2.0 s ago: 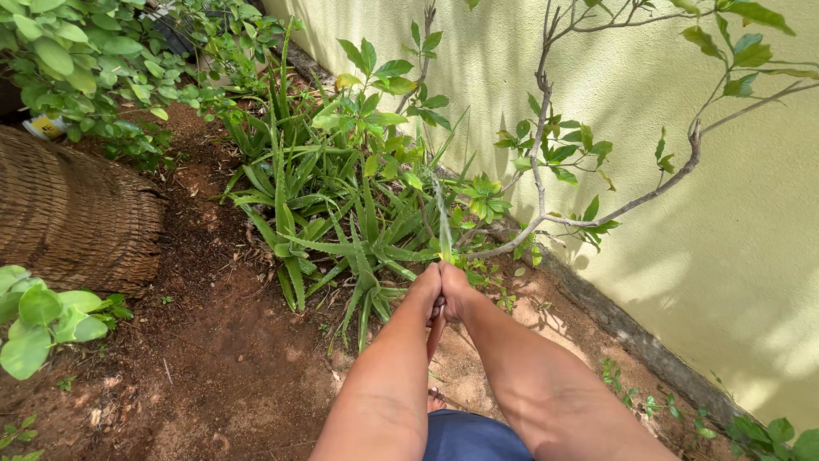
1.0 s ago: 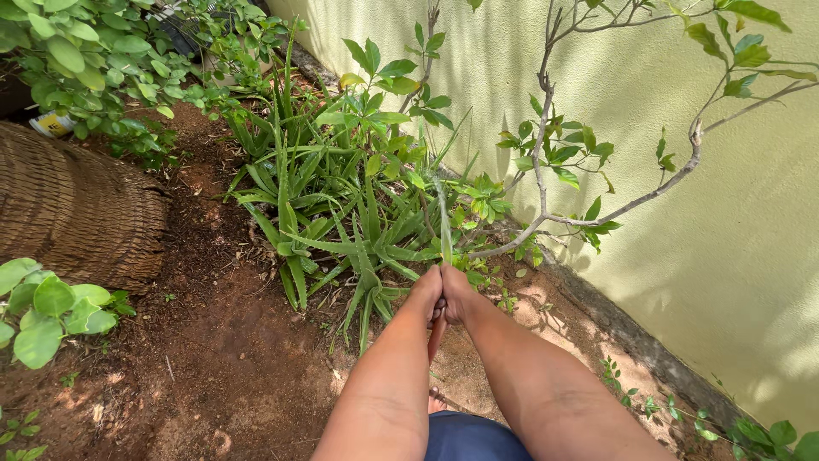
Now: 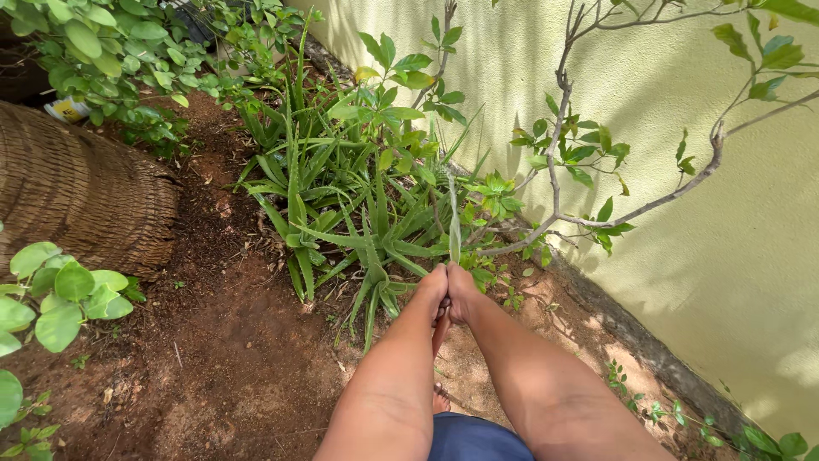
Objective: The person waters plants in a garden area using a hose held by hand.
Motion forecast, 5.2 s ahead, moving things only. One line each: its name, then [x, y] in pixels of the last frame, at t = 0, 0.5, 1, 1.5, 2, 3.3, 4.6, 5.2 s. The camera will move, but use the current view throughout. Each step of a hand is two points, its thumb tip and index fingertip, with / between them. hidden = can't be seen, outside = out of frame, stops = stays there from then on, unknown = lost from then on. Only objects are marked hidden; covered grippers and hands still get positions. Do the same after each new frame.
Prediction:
orange garden hose: [442, 329] [395, 345] [342, 339] [345, 289] [346, 249] [348, 236] [341, 231] [338, 230]
left hand: [444, 265]/[450, 290] [383, 276]/[394, 300] [322, 271]/[336, 295] [324, 236]/[333, 254] [314, 196]/[329, 214] [313, 189]/[331, 202] [308, 185]/[326, 202] [306, 181]/[324, 197]
right hand: [448, 263]/[441, 281] [386, 275]/[384, 292] [325, 267]/[325, 286] [320, 235]/[323, 248] [314, 191]/[316, 208] [315, 185]/[317, 195] [309, 179]/[312, 192] [307, 176]/[308, 190]

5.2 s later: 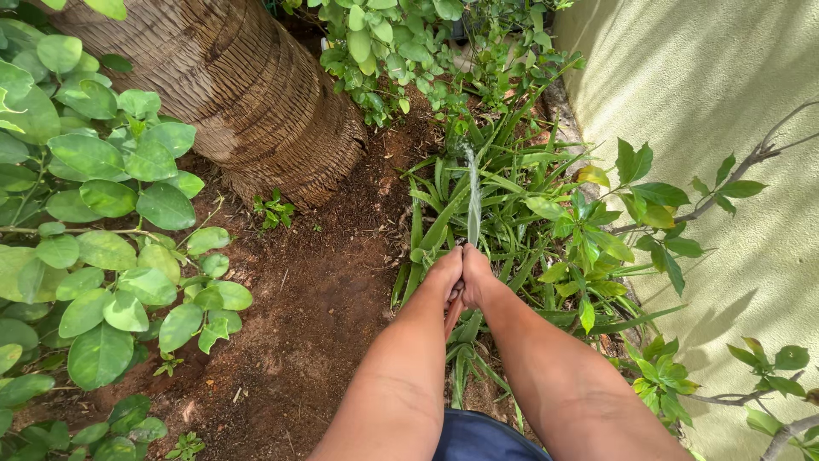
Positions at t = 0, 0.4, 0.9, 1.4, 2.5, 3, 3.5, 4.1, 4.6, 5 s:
orange garden hose: [453, 315] [455, 318] [452, 317] [450, 316] [451, 319] [435, 355] [430, 376] [449, 369] stops
left hand: [459, 245]/[463, 274] [461, 249]/[464, 277] [459, 247]/[462, 276] [457, 247]/[460, 275] [457, 251]/[458, 279] [441, 291]/[442, 317] [444, 310]/[440, 337] [468, 296]/[469, 330] stops
right hand: [463, 247]/[454, 263] [463, 251]/[455, 265] [461, 249]/[454, 264] [460, 248]/[452, 264] [460, 251]/[453, 266] [449, 288]/[437, 306] [449, 308]/[437, 323] [475, 300]/[463, 316] stops

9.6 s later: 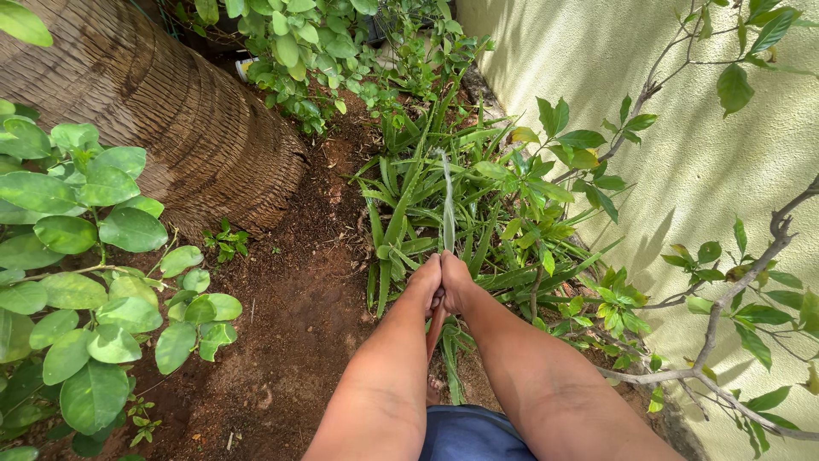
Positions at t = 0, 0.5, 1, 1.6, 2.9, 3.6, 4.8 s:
orange garden hose: [435, 327] [435, 326] [439, 327] [445, 329] [402, 432] [411, 440] [416, 418]
left hand: [435, 253]/[443, 281] [436, 251]/[443, 280] [445, 260]/[452, 286] [452, 266]/[459, 295] [406, 359]/[407, 378] [407, 369]/[411, 388] [414, 345]/[416, 367]
right hand: [441, 254]/[435, 270] [442, 255]/[436, 273] [451, 261]/[439, 276] [463, 267]/[448, 278] [401, 360]/[402, 375] [403, 366]/[409, 381] [408, 341]/[411, 362]

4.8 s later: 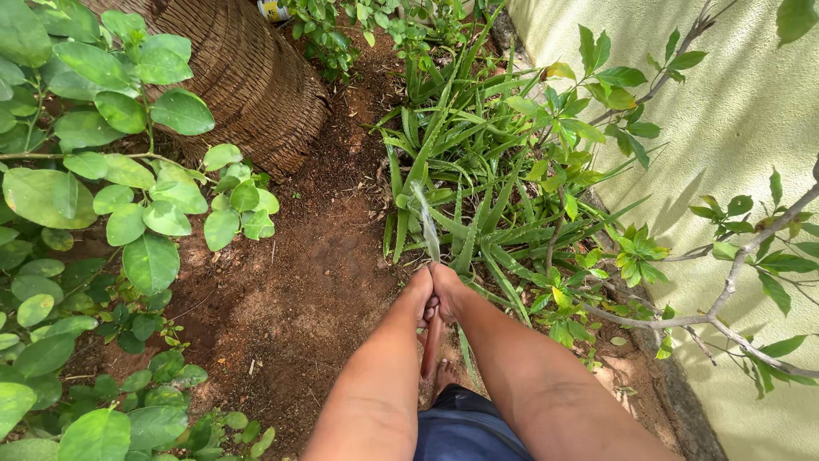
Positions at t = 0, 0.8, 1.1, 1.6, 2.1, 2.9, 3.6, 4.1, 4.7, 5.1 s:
left hand: [432, 273]/[434, 292] [429, 280]/[430, 300] [427, 282]/[428, 302] [425, 282]/[426, 302] [424, 278]/[427, 301] [427, 280]/[429, 298] [420, 277]/[427, 298] [424, 280]/[425, 300] stops
right hand: [427, 267]/[430, 284] [426, 275]/[425, 294] [422, 281]/[426, 294] [425, 277]/[422, 296] [424, 276]/[424, 297] [423, 277]/[425, 293] [420, 277]/[421, 293] [422, 277]/[423, 294] [412, 280]/[413, 298] [415, 279]/[416, 297]

